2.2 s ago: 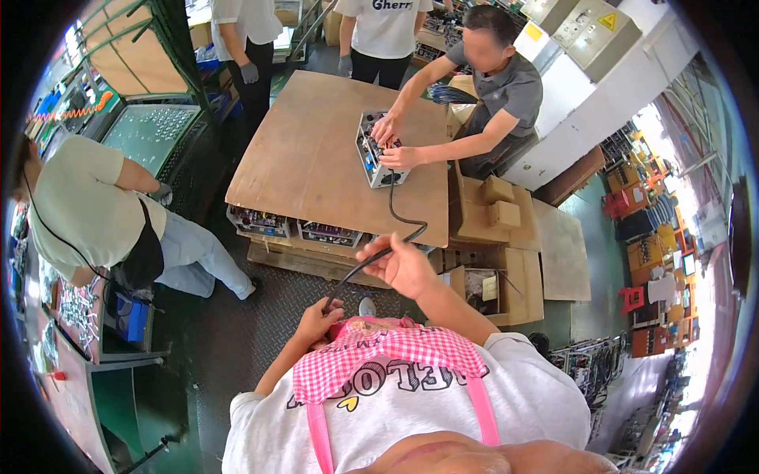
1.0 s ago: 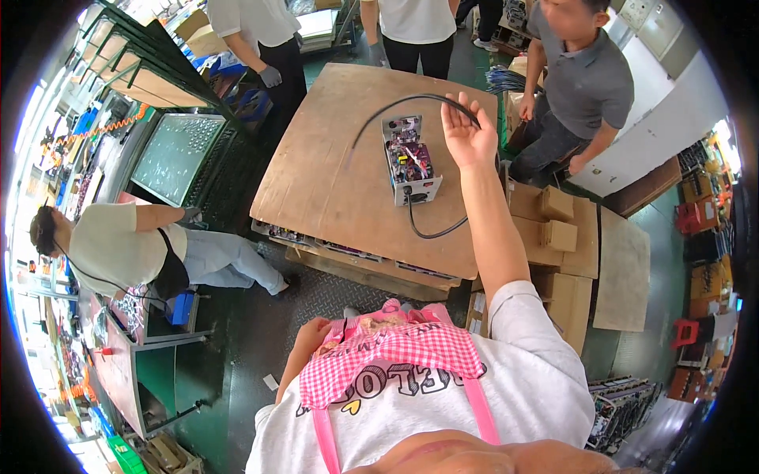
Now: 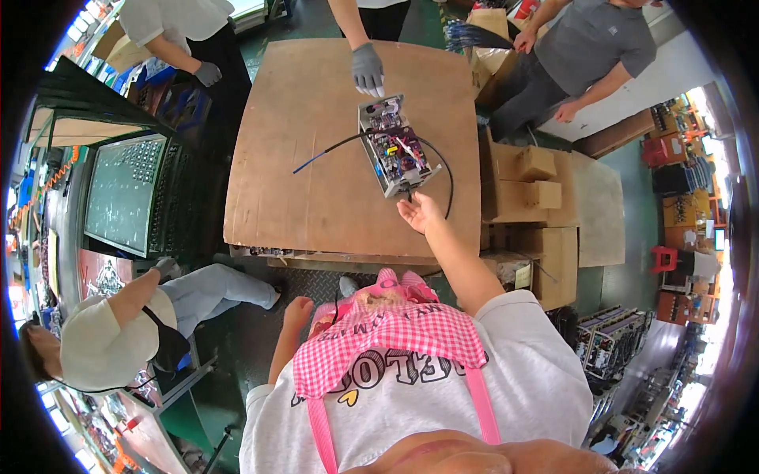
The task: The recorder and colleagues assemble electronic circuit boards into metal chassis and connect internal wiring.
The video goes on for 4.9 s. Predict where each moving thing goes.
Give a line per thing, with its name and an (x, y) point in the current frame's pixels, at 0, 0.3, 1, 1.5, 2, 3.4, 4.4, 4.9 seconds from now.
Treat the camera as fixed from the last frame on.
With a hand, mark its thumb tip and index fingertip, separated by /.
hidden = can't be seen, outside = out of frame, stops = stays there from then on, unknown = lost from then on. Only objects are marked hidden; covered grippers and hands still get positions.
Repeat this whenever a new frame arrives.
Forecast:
black power cable: (432, 147) (441, 158) (426, 51) stops
large plywood board: (353, 145) (353, 145) (353, 145) (353, 145) (353, 145) (372, 130) (348, 144) (348, 144)
left hand: (310, 303)/(307, 301) (326, 318)/(323, 317) (340, 263)/(338, 265) (334, 286)/(331, 288) (327, 276)/(327, 279) (311, 241)/(315, 245) (323, 266)/(323, 268) (322, 270)/(323, 271)
right hand: (417, 192)/(409, 198) (418, 220)/(413, 222) (440, 206)/(437, 198) (416, 209)/(414, 196) (452, 276)/(452, 279) (479, 219)/(483, 221) (453, 259)/(456, 257) (438, 262)/(440, 262)

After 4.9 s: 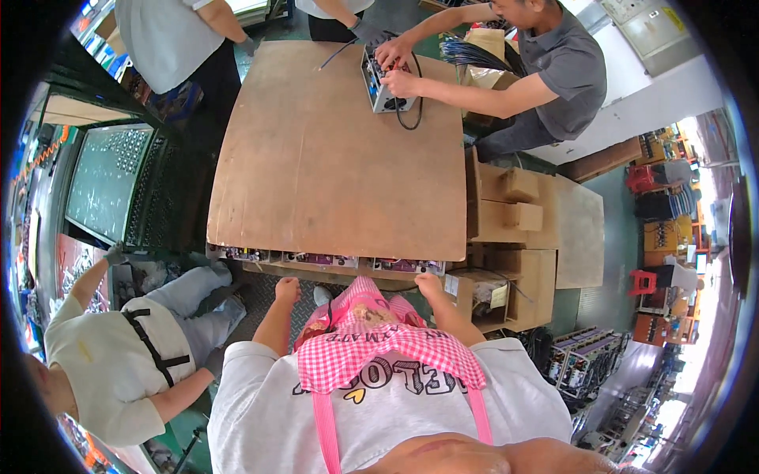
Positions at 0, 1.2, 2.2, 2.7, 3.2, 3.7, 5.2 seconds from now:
large plywood board: (342, 145) (377, 138) (336, 156) stops
left hand: (296, 280)/(298, 280) (279, 254)/(284, 257) (282, 274)/(286, 276) (260, 301)/(261, 305) (253, 279)/(257, 280) (262, 303)/(261, 309) (323, 309)/(324, 305)
right hand: (414, 278)/(415, 278) (452, 222)/(459, 225) (423, 277)/(434, 276) (381, 266)/(378, 264) (398, 81)/(421, 67) (361, 175)/(366, 148) (369, 281)/(349, 261)

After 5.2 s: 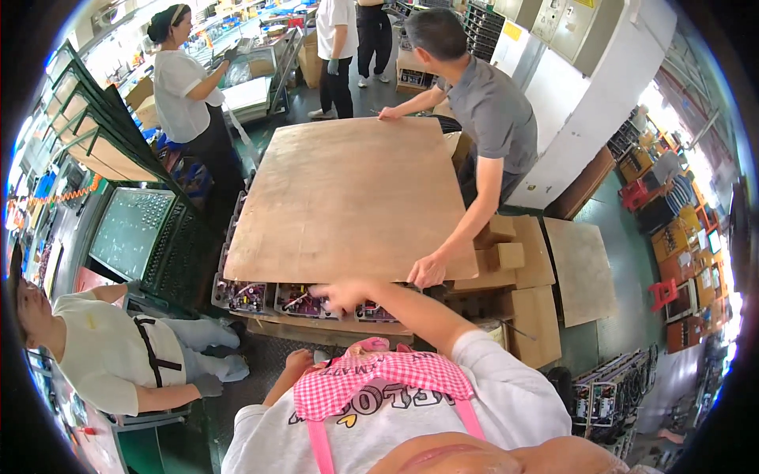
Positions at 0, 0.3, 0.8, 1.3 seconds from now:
left hand: (316, 355)/(317, 351) (293, 354)/(293, 357) (289, 337)/(289, 340) (323, 326)/(320, 329)
right hand: (345, 311)/(328, 295) (388, 183)/(390, 182) (370, 303)/(369, 297) (420, 357)/(422, 357)

